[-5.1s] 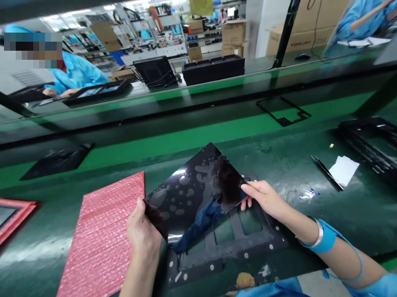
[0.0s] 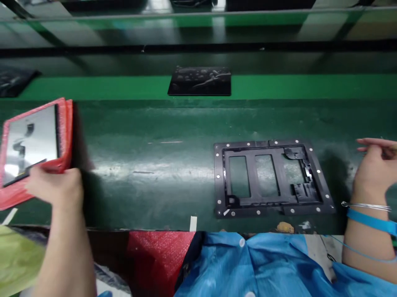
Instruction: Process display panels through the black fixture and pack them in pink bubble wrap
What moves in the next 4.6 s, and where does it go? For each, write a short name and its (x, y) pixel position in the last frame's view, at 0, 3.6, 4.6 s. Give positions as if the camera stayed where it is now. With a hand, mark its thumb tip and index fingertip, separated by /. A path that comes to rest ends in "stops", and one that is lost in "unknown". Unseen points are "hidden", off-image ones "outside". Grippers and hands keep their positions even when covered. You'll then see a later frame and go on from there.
black display panel: (31, 144) (311, 117) (282, 176)
pink bubble wrap bag: (37, 165) (146, 173) (146, 173)
left hand: (80, 169)/(60, 167) (216, 178)/(208, 150) (239, 191)/(228, 159)
right hand: (371, 149)/(361, 145) (363, 141)/(357, 138) (311, 161)/(312, 153)

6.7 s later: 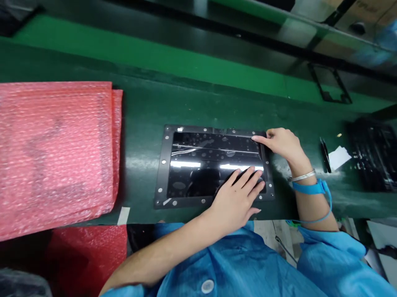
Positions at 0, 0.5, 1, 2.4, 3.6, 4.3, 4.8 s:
black display panel: (214, 165) (216, 160) (220, 162) (224, 108) (191, 58) stops
pink bubble wrap bag: (56, 155) (56, 155) (56, 155) (56, 155) (56, 155) (33, 167) outside
thin black plastic frame: (330, 83) (330, 83) (330, 83) (330, 83) (280, 64) (218, 170) (217, 171)
left hand: (261, 208)/(263, 184) (235, 162)/(235, 142) (224, 137)/(223, 127) (198, 135)/(190, 134) (172, 117)/(178, 121) (35, 165)/(19, 165) outside
right hand: (251, 137)/(269, 145) (260, 128)/(267, 143) (268, 124)/(275, 142) (268, 123)/(265, 131) (264, 85)/(269, 77) (256, 192)/(243, 187) (249, 192)/(239, 180)

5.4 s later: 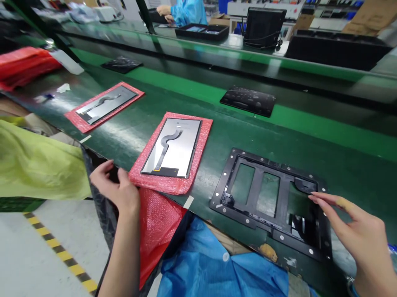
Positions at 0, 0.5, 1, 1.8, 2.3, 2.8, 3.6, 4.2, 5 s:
black display panel: (172, 147) (177, 146) (167, 137) (331, 176) (293, 203) (289, 204) (284, 203) (279, 197) (260, 188)
left hand: (128, 168)/(119, 161) (170, 144)/(156, 142) (157, 135)/(142, 133) (256, 178)/(259, 140) (234, 177)/(233, 155) (238, 189)/(237, 157) (237, 190)/(244, 171) (237, 189)/(243, 170) (305, 257)/(314, 237)
right hand: (320, 203)/(313, 199) (323, 201)/(315, 198) (324, 198)/(316, 195) (359, 218)/(366, 194) (331, 197)/(338, 196) (314, 194)/(321, 192) (309, 197)/(320, 193) unknown

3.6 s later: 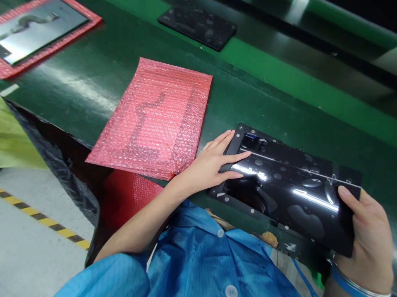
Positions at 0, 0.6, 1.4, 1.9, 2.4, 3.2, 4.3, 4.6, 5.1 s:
black display panel: (292, 191) (287, 185) (268, 173) (277, 173) (303, 180) (320, 136) (335, 119) (307, 73) (302, 68)
thin black plastic frame: hidden hidden outside outside outside outside outside outside (393, 97)
left hand: (241, 176)/(250, 154) (241, 175)/(248, 153) (302, 241)/(312, 222) (294, 165)/(294, 147) (284, 132)/(282, 120) unknown

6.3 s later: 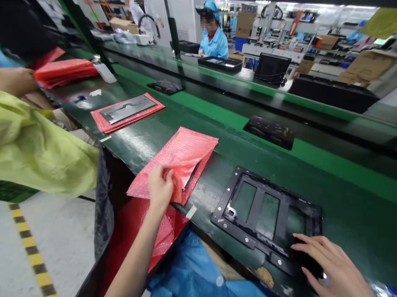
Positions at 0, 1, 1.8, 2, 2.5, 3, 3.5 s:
black display panel: hidden (185, 159) (178, 143) (214, 162) (345, 179) (305, 209) (290, 226)
pink bubble wrap bag: (175, 163) (163, 234) stops
left hand: (169, 172)/(168, 172) (171, 160)/(167, 156) (166, 142)/(156, 145) (202, 166)/(197, 150) (245, 180)/(248, 161) (232, 180)/(235, 174) (240, 203)/(241, 176)
right hand: (307, 262)/(292, 251) (299, 258)/(290, 243) (308, 229)/(302, 223) (282, 225)/(275, 209) (387, 237)/(383, 216) (341, 223)/(343, 216) (319, 222)/(324, 221)

